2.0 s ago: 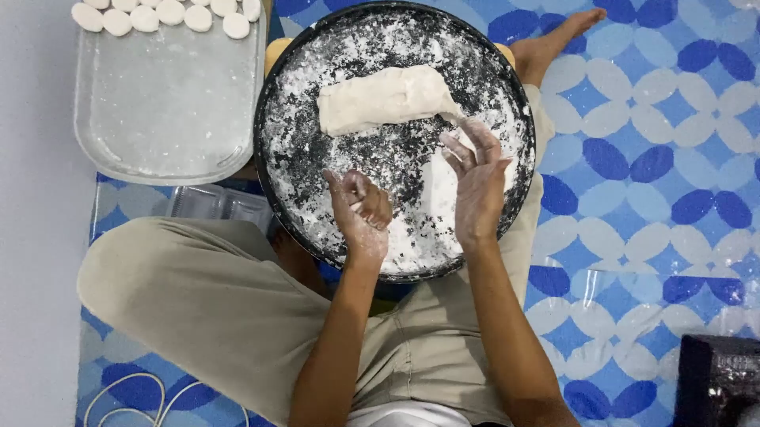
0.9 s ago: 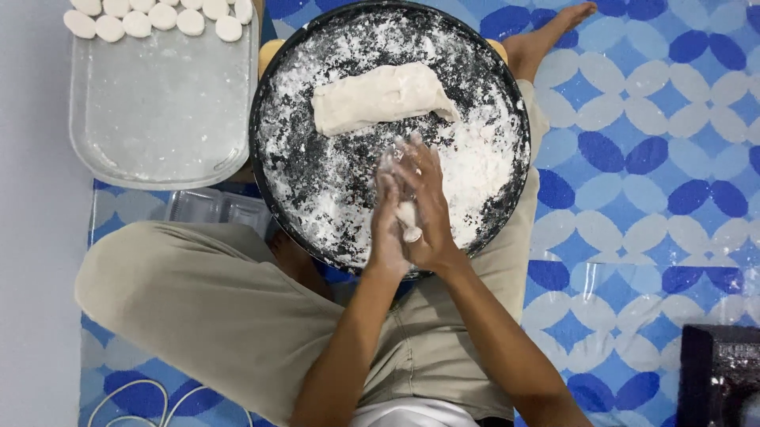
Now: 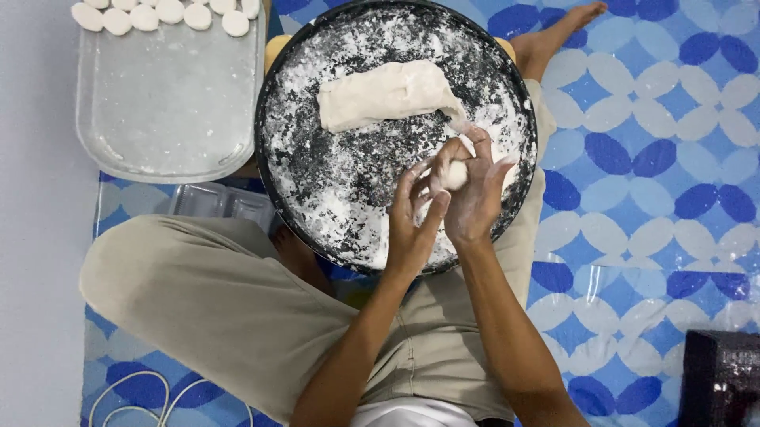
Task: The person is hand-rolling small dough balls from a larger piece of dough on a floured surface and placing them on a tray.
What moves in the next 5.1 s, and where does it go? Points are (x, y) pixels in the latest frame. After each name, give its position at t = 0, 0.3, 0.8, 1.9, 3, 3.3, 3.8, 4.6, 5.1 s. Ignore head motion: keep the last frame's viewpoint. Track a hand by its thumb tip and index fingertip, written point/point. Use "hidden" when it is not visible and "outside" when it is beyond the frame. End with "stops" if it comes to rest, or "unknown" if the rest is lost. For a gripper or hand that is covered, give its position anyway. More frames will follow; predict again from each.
small piece of white dough: (455, 174) (437, 178) (411, 186) (438, 214) (447, 196) (427, 193) (424, 218) (438, 200) (432, 202)
left hand: (450, 192)/(432, 162) (442, 196)/(428, 172) (419, 185)/(429, 183) (437, 225)/(437, 221) (457, 210)/(450, 203) (446, 204)/(434, 198) (429, 242)/(419, 193) (453, 210)/(429, 230) (448, 206)/(410, 233)
right hand: (518, 160)/(459, 122) (464, 216)/(461, 130) (410, 244)/(437, 144) (414, 225)/(412, 166) (444, 197)/(408, 159) (412, 199)/(427, 135) (411, 233)/(390, 179) (410, 191)/(409, 168) (407, 194)/(405, 160)

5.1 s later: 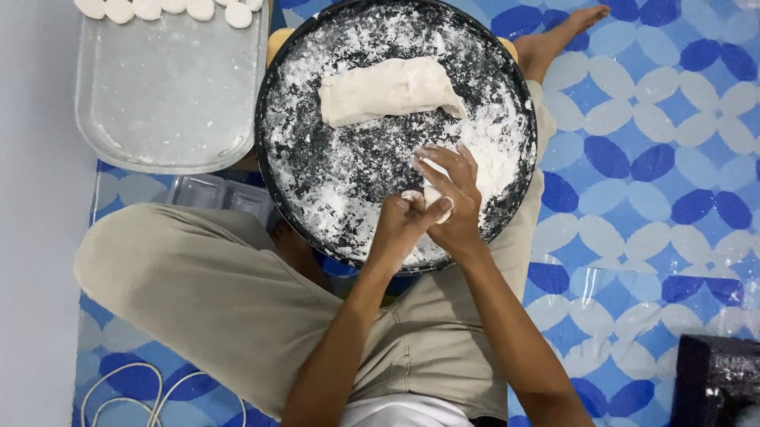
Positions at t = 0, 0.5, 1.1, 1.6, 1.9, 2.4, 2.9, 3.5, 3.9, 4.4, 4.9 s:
small piece of white dough: (436, 202) (442, 196) (434, 197) (437, 194) (424, 192) (385, 190) (377, 221) (446, 192) hidden hidden hidden
left hand: (451, 206)/(412, 231) (457, 205)/(430, 229) (451, 202)/(427, 220) (453, 204)/(441, 202) (446, 201)/(419, 226) (371, 170)/(381, 175) (308, 129)/(297, 89) (433, 228)/(428, 152) (488, 221)/(419, 165) (407, 185)/(432, 188) (385, 185)/(393, 142)
right hand: (411, 193)/(409, 159) (446, 202)/(417, 190) (451, 217)/(408, 173) (452, 200)/(426, 144) (424, 190)/(420, 139) (426, 186)/(442, 141) (407, 264)/(397, 171) (484, 118)/(467, 77) (467, 107)/(457, 76) (467, 119)/(457, 66) (433, 170)/(421, 110)

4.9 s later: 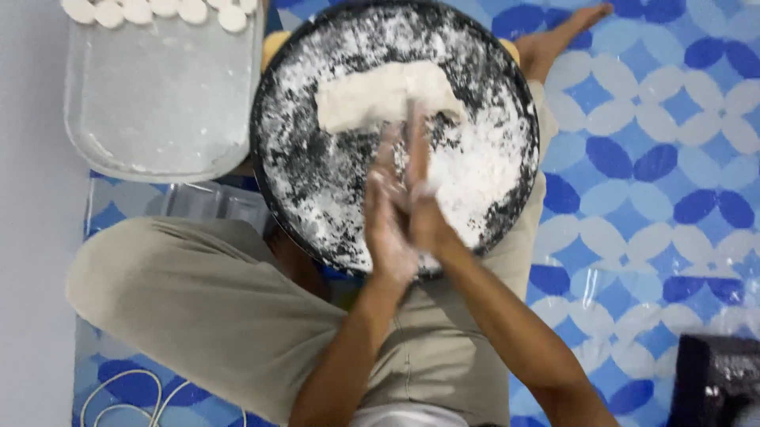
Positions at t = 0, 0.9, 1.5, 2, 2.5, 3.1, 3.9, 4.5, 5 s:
small piece of white dough: hidden (390, 187) (419, 170) hidden hidden hidden (392, 177) (390, 175) (348, 178)
left hand: (379, 183)/(386, 137) (343, 165)/(361, 169) (380, 196)/(373, 125) (419, 179)/(413, 141) (349, 163)/(325, 126) (406, 214)/(371, 139) (385, 168)/(396, 133) (372, 169)/(372, 109) (292, 164)/(300, 109)
right hand: (428, 167)/(415, 103) (489, 166)/(447, 108) (438, 170)/(428, 124) (458, 102)/(452, 36) (403, 195)/(370, 150) (459, 133)/(451, 73) (527, 105)/(457, 48) (460, 135)/(421, 80) (400, 160)/(377, 167)

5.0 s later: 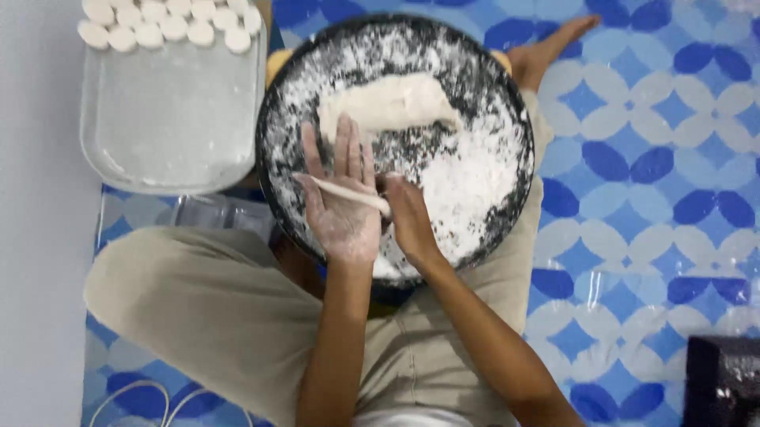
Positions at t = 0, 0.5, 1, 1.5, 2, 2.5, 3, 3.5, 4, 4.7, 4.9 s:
small piece of white dough: (349, 195) (396, 190) (378, 188) (395, 190) (388, 195) (400, 194) (396, 198) (393, 202) (400, 204) stops
left hand: (296, 181)/(304, 130) (369, 176)/(392, 148) (377, 191)/(386, 146) (371, 184)/(366, 140) (381, 175)/(366, 144) (384, 187)/(377, 145) (345, 187)/(364, 148) (395, 189)/(398, 145) (398, 201)/(390, 159) (401, 193)/(417, 155) (394, 188)/(385, 151)
right hand: (398, 177)/(377, 183) (411, 166)/(424, 141) (445, 151)/(450, 110) (433, 155)/(441, 121) (476, 146)/(472, 91) (419, 137)/(439, 100) (381, 142)/(433, 85) (454, 114)/(451, 75) (455, 140)/(448, 102) (517, 125)/(490, 73) (472, 146)/(453, 95)

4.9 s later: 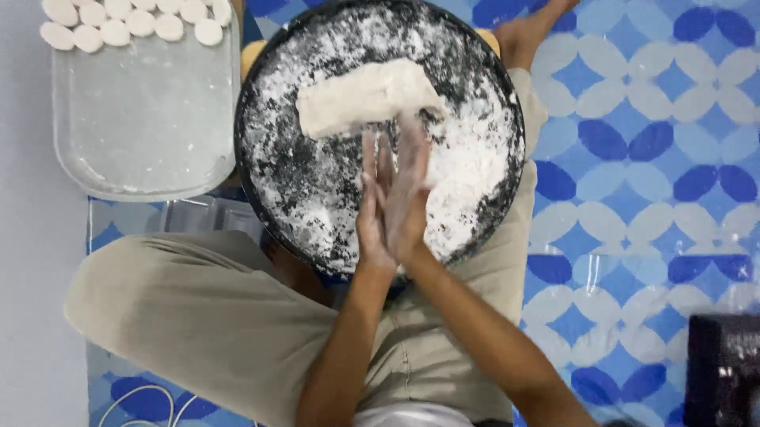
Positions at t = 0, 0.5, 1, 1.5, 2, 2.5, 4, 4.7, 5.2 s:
small piece of white dough: (387, 194) (384, 202) (377, 197) (370, 192) (375, 187) (373, 188) (391, 184) (409, 194) (418, 166)
left hand: (377, 177)/(368, 138) (368, 186)/(381, 158) (370, 171)/(380, 138) (343, 166)/(353, 130) (356, 176)/(382, 142) (341, 179)/(381, 140) (405, 176)/(397, 163) (402, 188)/(398, 178) (391, 178)/(400, 153)
right hand: (454, 128)/(433, 75) (434, 164)/(428, 102) (470, 133)/(453, 69) (450, 178)/(426, 111) (449, 140)/(415, 78) (431, 166)/(426, 86) (383, 213)/(373, 201) (444, 199)/(428, 198) (444, 169)/(449, 157)

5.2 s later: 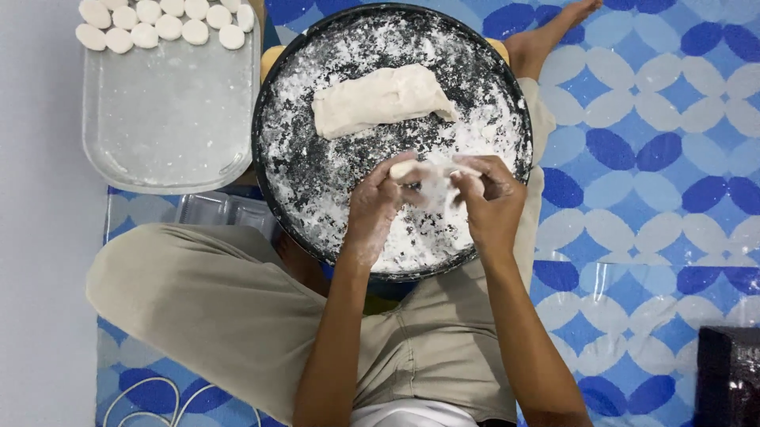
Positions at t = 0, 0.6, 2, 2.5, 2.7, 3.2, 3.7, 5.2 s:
small piece of white dough: (427, 170) (404, 184) (398, 178) (402, 190) (408, 181) (439, 183) (417, 181) (427, 202)
left hand: (400, 180)/(409, 157) (424, 191)/(405, 194) (410, 186)/(394, 172) (418, 192)/(422, 192) (408, 186)/(423, 194) (413, 185)/(427, 205) (425, 192)/(423, 183) (413, 204)/(423, 205)
right hand: (453, 174)/(458, 162) (424, 192)/(412, 177) (405, 211)/(408, 147) (412, 199)/(402, 151) (410, 203)/(399, 159) (425, 179)/(422, 171) (420, 196)/(408, 145) (419, 209)/(413, 127)

